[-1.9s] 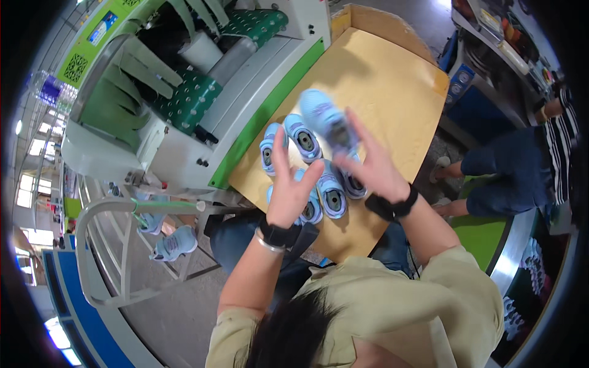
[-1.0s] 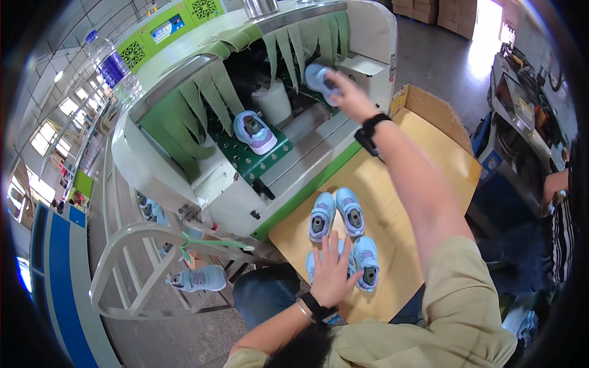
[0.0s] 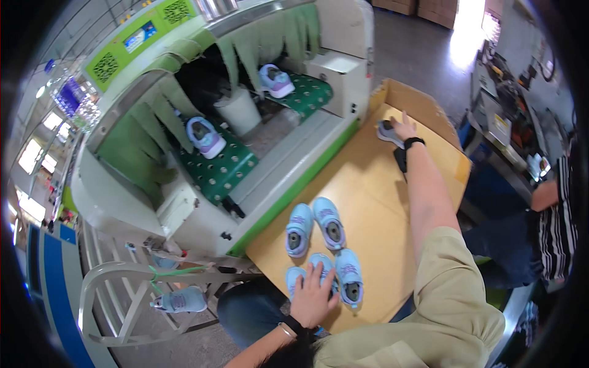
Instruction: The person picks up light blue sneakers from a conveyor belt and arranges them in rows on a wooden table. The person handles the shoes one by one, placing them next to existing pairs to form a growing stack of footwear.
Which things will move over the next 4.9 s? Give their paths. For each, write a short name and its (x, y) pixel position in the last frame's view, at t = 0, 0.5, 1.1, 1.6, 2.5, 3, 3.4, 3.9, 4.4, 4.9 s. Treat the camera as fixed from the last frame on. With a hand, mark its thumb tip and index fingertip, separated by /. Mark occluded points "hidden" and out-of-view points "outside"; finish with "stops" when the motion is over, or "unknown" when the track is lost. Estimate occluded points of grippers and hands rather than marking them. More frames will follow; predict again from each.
light blue sneaker: (349, 277) (349, 277) (345, 278) (369, 193) (247, 92) stops
light blue sneaker: (329, 223) (329, 223) (329, 223) (329, 223) (329, 223) (329, 223) (329, 223) (333, 188) (252, 102) (252, 102)
light blue sneaker: (388, 132) (362, 227) (338, 181) (207, 161) (187, 145) (187, 145) (187, 145) (187, 145) hidden hidden
light blue sneaker: hidden hidden hidden hidden (369, 157) (357, 247) (346, 316) (193, 170) (169, 186) (169, 186)
left hand: (337, 295)/(331, 270) (336, 287)/(322, 256) (334, 175)/(317, 154) (240, 165)/(195, 152) (329, 298)/(317, 274) (358, 272)/(335, 239) (346, 288)/(336, 264) (229, 152)/(189, 149) (330, 295)/(312, 270) (330, 288)/(312, 265)
right hand: (388, 116)/(400, 112) (371, 206)/(356, 206) (348, 304)/(350, 272) (381, 195)/(389, 165) (378, 149)/(379, 145) (359, 211)/(351, 222) (341, 216)/(338, 206) (344, 190)/(348, 165) (287, 134)/(279, 98) (358, 308)/(350, 273)

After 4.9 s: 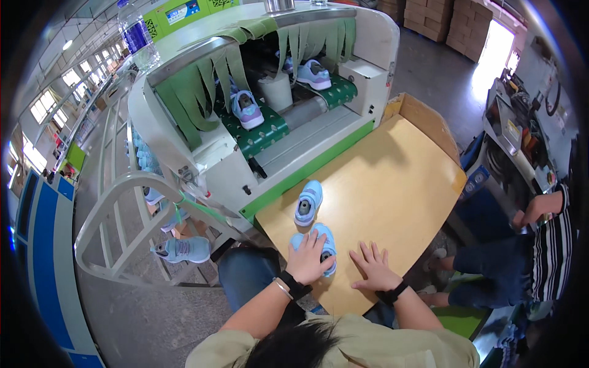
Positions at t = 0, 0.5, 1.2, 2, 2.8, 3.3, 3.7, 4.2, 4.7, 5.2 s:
light blue sneaker: hidden (387, 163) (349, 183) (344, 238) (344, 237) (345, 242) stops
light blue sneaker: hidden hidden hidden hidden (447, 150) (350, 157) (354, 168) (373, 234) (366, 236) (379, 245)
left hand: (333, 259)/(322, 235) (331, 258)/(320, 235) (331, 260)/(321, 237) (333, 257)/(322, 234) (333, 259)/(322, 235) (333, 262)/(322, 239) (331, 261)/(321, 239) (355, 269)/(340, 233) (344, 267)/(344, 233) (337, 267)/(340, 230)
right hand: (352, 288)/(352, 252) (351, 286)/(350, 251) (359, 196)/(361, 179) (346, 252)/(345, 233) (341, 253)/(347, 234) (349, 158)/(369, 138) (359, 180)/(371, 162) (373, 250)/(388, 235) (356, 256)/(379, 232) (351, 260)/(370, 238)

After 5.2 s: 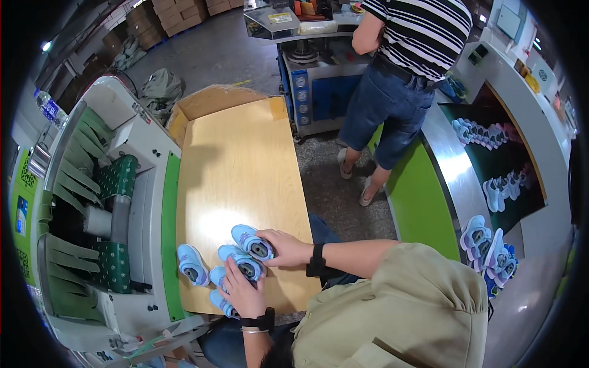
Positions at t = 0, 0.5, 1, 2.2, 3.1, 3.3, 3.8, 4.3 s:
light blue sneaker: hidden hidden (329, 90) (229, 141) (261, 225) stops
light blue sneaker: hidden hidden hidden hidden hidden hidden (210, 140) (198, 136)
left hand: (264, 279)/(228, 259) (264, 278)/(228, 260) (266, 276)/(232, 261) (274, 276)/(240, 258) (268, 272)/(233, 257) (268, 273)/(234, 258) (269, 276)/(235, 258) (274, 278)/(242, 261)
right hand: (265, 264)/(256, 235) (267, 266)/(256, 234) (270, 266)/(259, 234) (237, 142)/(242, 126) (276, 235)/(272, 210) (276, 236)/(272, 211) (251, 219)/(243, 193) (204, 143)/(203, 120)

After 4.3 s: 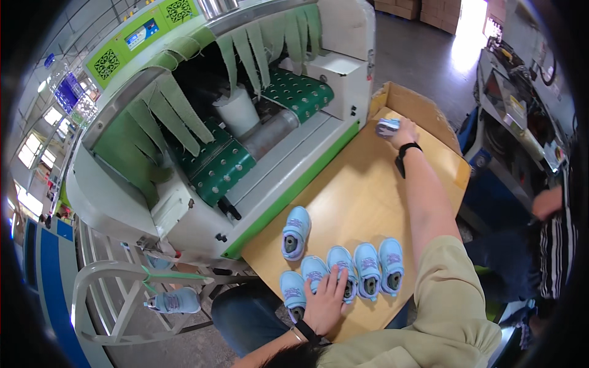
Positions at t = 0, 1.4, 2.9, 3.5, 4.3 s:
light blue sneaker: (387, 127) (412, 262) (417, 270) (272, 84) (272, 84)
light blue sneaker: hidden hidden (395, 155) (384, 150) (360, 257)
left hand: (347, 303)/(343, 271) (319, 284)/(306, 265) (319, 284)/(305, 265) (320, 287)/(307, 268) (340, 249)/(350, 218)
right hand: (387, 138)/(401, 118) (406, 253)/(415, 233) (403, 251)/(416, 233) (402, 167)/(404, 146) (392, 240)/(396, 209)

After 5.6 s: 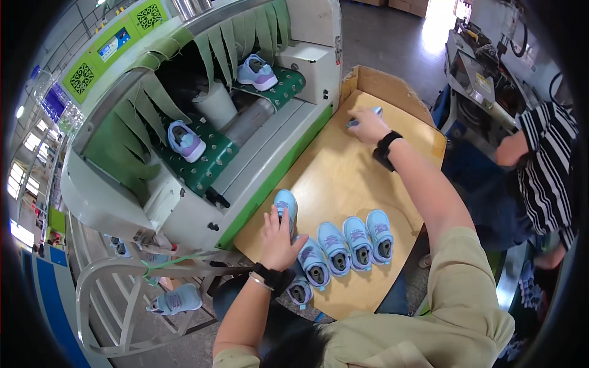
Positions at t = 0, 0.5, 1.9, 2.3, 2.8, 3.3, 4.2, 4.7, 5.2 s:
light blue sneaker: (357, 243) (357, 243) (357, 243) (357, 243) (357, 243) (357, 243) (357, 243) (369, 200) (264, 71)
light blue sneaker: (379, 236) (379, 236) (276, 57) (250, 76) stops
light blue sneaker: (366, 117) (368, 124) (178, 145) (178, 145) (178, 145) (178, 145) (178, 145) hidden hidden
light blue sneaker: hidden hidden hidden hidden (481, 168) (481, 168) (314, 202) (192, 156) (177, 145)
left hand: (307, 240)/(285, 208) (308, 253)/(293, 219) (285, 196)/(235, 170) (303, 233)/(278, 202) (312, 240)/(291, 205) (336, 286)/(333, 247) (321, 235)/(300, 190) (234, 152)/(184, 148) (334, 280)/(320, 249)
right hand: (349, 131)/(348, 114) (356, 139)/(375, 121) (288, 68)/(293, 41) (315, 144)/(301, 128) (346, 248)/(344, 231) (347, 203)/(346, 179) (359, 196)/(347, 178) (381, 210)/(382, 180) (281, 79)/(274, 56)

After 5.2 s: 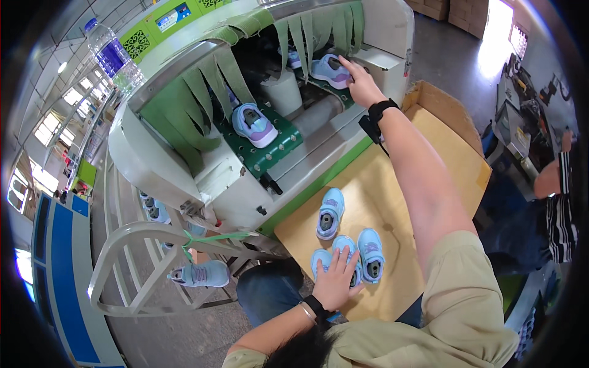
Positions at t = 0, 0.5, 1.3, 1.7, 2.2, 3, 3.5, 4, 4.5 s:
light blue sneaker: (330, 71) (314, 74) (314, 74) (314, 74) hidden hidden hidden hidden hidden
light blue sneaker: hidden (429, 145) (398, 163) (406, 243) (390, 249) stops
right hand: (343, 81)/(338, 58) (402, 264)/(399, 240) (413, 179)/(413, 171) (411, 246)/(413, 227) (381, 260)/(391, 241) (381, 261)/(392, 241) (382, 260)/(393, 241) (382, 261)/(392, 241) (403, 233)/(406, 221)

